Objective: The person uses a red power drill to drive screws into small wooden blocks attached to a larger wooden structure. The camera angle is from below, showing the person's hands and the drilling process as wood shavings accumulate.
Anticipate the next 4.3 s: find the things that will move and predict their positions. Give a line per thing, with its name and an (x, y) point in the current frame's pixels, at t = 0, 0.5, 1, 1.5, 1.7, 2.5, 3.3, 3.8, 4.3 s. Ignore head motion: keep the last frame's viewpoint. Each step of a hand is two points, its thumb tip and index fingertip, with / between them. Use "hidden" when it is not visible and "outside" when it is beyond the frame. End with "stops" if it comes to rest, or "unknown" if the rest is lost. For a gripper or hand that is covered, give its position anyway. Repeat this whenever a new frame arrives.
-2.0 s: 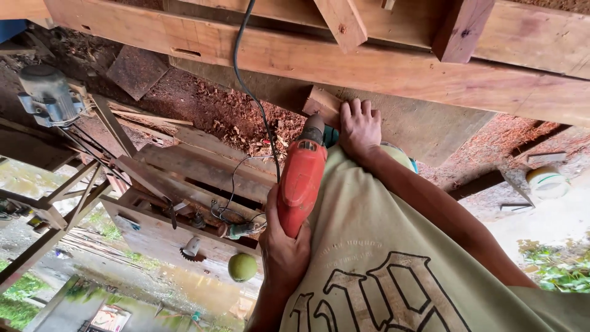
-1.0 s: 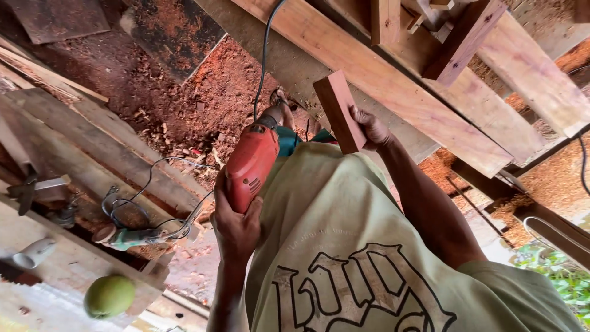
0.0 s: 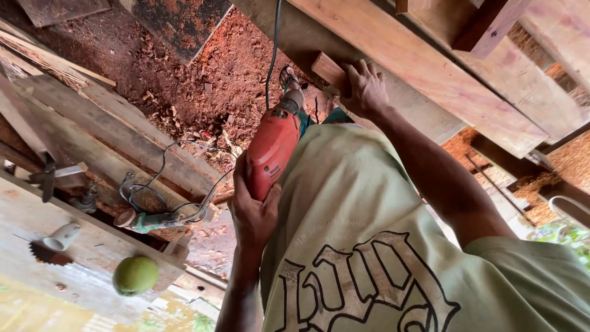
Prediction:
red power drill: (273, 144) (297, 130) (302, 129) (287, 128) (289, 138) (310, 132) (309, 131) (326, 125) (336, 120)
small reddish wooden block: (336, 76) (339, 73) (341, 73) (374, 90) (359, 90) (345, 74) (344, 75) (335, 84) (337, 82)
left hand: (275, 186)/(241, 155) (292, 174)/(261, 138) (297, 174)/(267, 137) (288, 175)/(252, 144) (287, 182)/(254, 150) (303, 176)/(277, 138) (305, 173)/(276, 137) (312, 170)/(299, 122) (328, 166)/(312, 115)
right hand: (344, 94)/(344, 66) (324, 104)/(343, 68) (325, 103)/(343, 68) (373, 112)/(387, 94) (360, 107)/(371, 89) (336, 99)/(351, 72) (336, 97)/(351, 71) (335, 97)/(352, 84) (343, 97)/(353, 80)

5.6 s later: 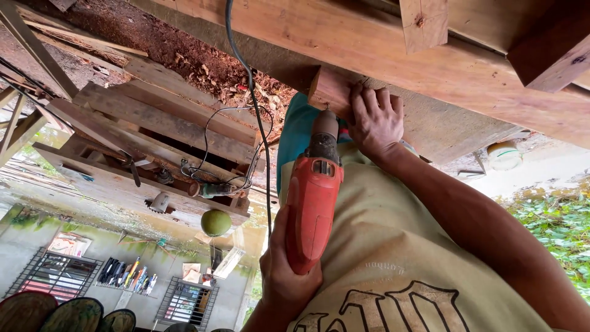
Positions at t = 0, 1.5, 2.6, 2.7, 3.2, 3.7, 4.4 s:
red power drill: (313, 198) (313, 192) (304, 226) (296, 231) (253, 226) (251, 222) (273, 231)
small reddish wooden block: (338, 95) (339, 90) (330, 87) (330, 88) (355, 107) (341, 117) (351, 90)
left hand: (308, 244)/(279, 213) (308, 245)/(282, 199) (308, 264)/(271, 229) (303, 267)/(261, 236) (268, 254)/(227, 232) (261, 246)/(227, 224) (274, 262)/(242, 235)
right hand: (344, 108)/(358, 84) (352, 108)/(356, 91) (347, 100)/(348, 85) (347, 101)/(349, 84) (364, 120)/(327, 118) (355, 119)/(353, 107) (348, 112)/(369, 89)

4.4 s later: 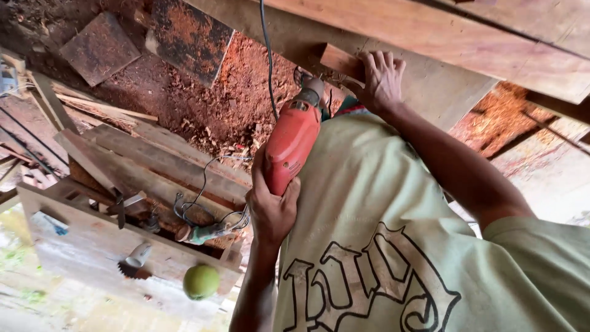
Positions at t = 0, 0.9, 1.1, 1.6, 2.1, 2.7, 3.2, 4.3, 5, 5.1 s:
red power drill: (292, 138) (320, 124) (318, 126) (319, 126) (319, 125) (321, 117) (338, 112) (341, 115) (343, 109) (343, 107)
left hand: (293, 181)/(260, 149) (320, 166)/(288, 133) (319, 168)/(286, 135) (321, 166)/(288, 134) (320, 167)/(287, 134) (318, 161)/(293, 122) (329, 156)/(313, 107) (345, 152)/(315, 111) (341, 147)/(320, 104) (341, 145)/(321, 103)
right hand: (346, 86)/(361, 60) (340, 97)/(351, 60) (339, 96)/(351, 60) (341, 96)/(351, 61) (340, 98)/(351, 60) (338, 95)/(352, 59) (362, 84)/(361, 72) (358, 82)/(362, 60) (354, 89)/(360, 63) (352, 90)/(360, 63)

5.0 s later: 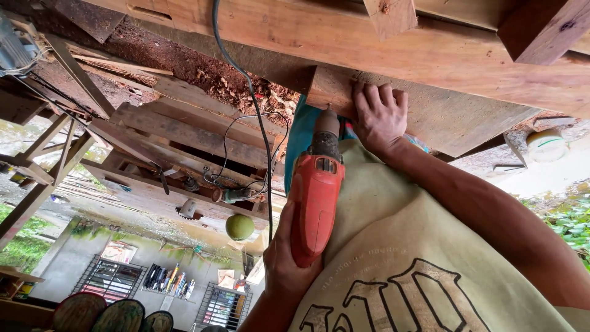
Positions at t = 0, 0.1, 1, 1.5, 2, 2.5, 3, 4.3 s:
red power drill: (316, 195) (316, 193) (316, 190) (314, 185) (298, 166) (287, 173) (270, 212) (297, 212)
small reddish wooden block: (337, 92) (336, 92) (337, 92) (336, 83) (321, 74) (316, 75) (319, 67) outside
left hand: (313, 235)/(285, 208) (313, 233)/(286, 207) (313, 228)/(287, 202) (313, 230)/(286, 195) (298, 206)/(266, 169) (293, 209)/(257, 177) (289, 248)/(244, 226) (312, 246)/(272, 223)
right hand: (352, 109)/(360, 80) (350, 110)/(359, 80) (342, 109)/(359, 80) (354, 105)/(356, 86) (350, 96)/(349, 75) (349, 95)/(346, 75) (346, 100)/(349, 75) unknown

